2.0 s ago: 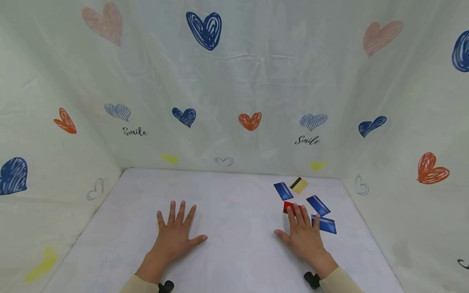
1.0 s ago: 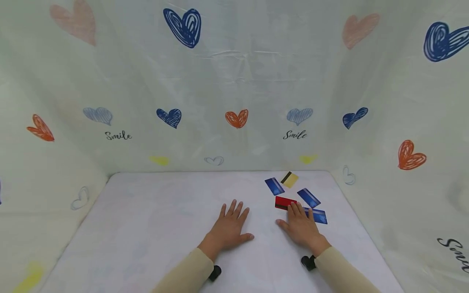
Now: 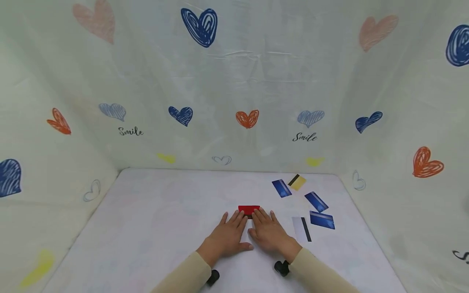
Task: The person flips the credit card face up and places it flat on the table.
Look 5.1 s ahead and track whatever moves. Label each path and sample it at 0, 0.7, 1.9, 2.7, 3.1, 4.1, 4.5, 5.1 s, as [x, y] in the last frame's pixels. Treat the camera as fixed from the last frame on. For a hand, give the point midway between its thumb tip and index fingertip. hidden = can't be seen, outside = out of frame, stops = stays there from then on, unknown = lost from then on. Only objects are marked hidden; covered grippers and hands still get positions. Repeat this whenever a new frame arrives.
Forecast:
red credit card: [249, 212] [230, 217] [227, 218] [228, 217] [227, 216] [231, 211] stops
left hand: [248, 235] [226, 241] [217, 221] [217, 221] [216, 219] [225, 212] [228, 211] [229, 213]
right hand: [249, 226] [234, 233] [233, 220] [233, 221] [233, 220] [232, 215] stops

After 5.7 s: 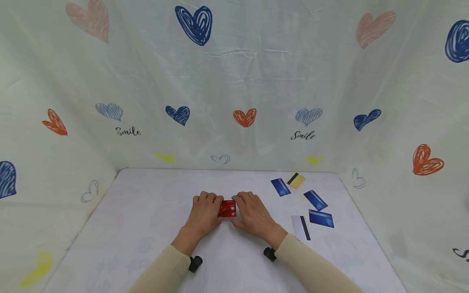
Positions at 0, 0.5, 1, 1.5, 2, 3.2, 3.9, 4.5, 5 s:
red credit card: [226, 208] [227, 210] [224, 206] [224, 206] [224, 208] [223, 208] [212, 201] [199, 198] [199, 198]
left hand: [219, 211] [218, 212] [213, 209] [212, 209] [213, 210] [219, 223] [212, 221] [199, 218] unknown
right hand: [230, 210] [232, 212] [231, 209] [230, 209] [230, 209] [231, 219] [216, 218] [203, 215] [205, 214]

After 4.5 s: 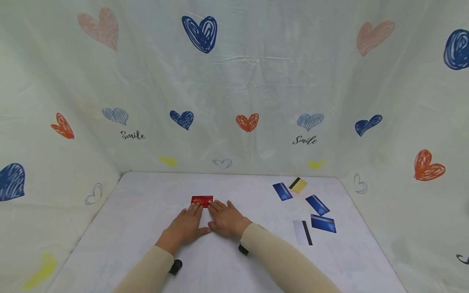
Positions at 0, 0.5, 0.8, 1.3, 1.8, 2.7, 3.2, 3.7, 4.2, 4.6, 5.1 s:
blue credit card: [282, 191] [282, 191] [282, 191] [282, 191] [280, 191] [245, 208] [235, 221] [233, 223] stops
right hand: [206, 218] [207, 217] [226, 212] [269, 203] [273, 204] [244, 226] [235, 240] [236, 236] [237, 228] stops

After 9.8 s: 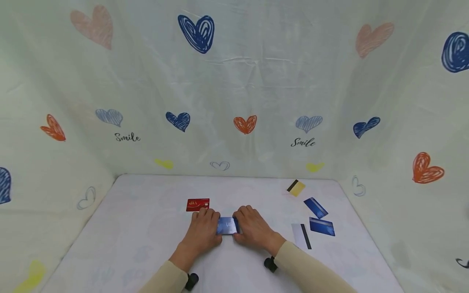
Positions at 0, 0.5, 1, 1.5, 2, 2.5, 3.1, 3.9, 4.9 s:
blue credit card: [227, 225] [226, 224] [226, 224] [226, 225] [218, 223] [199, 221] stops
left hand: [217, 229] [215, 227] [215, 227] [220, 237] [224, 246] [204, 245] stops
right hand: [232, 228] [231, 227] [231, 227] [233, 233] [225, 238] unknown

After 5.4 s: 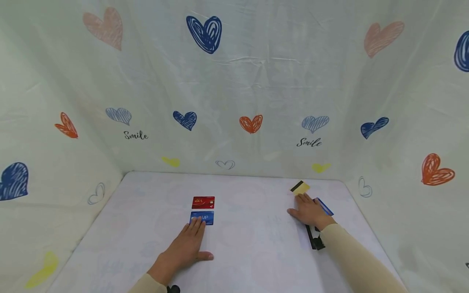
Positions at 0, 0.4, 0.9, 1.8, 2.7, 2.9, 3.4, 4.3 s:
gold credit card with black stripe: [300, 189] [283, 193] [252, 205] [239, 223] [234, 232] stops
left hand: [206, 243] [207, 243] [225, 243] [239, 253] [229, 245] [226, 237] [224, 233] [224, 233]
right hand: [292, 205] [278, 211] [248, 228] [241, 227] [240, 244] [241, 233] stops

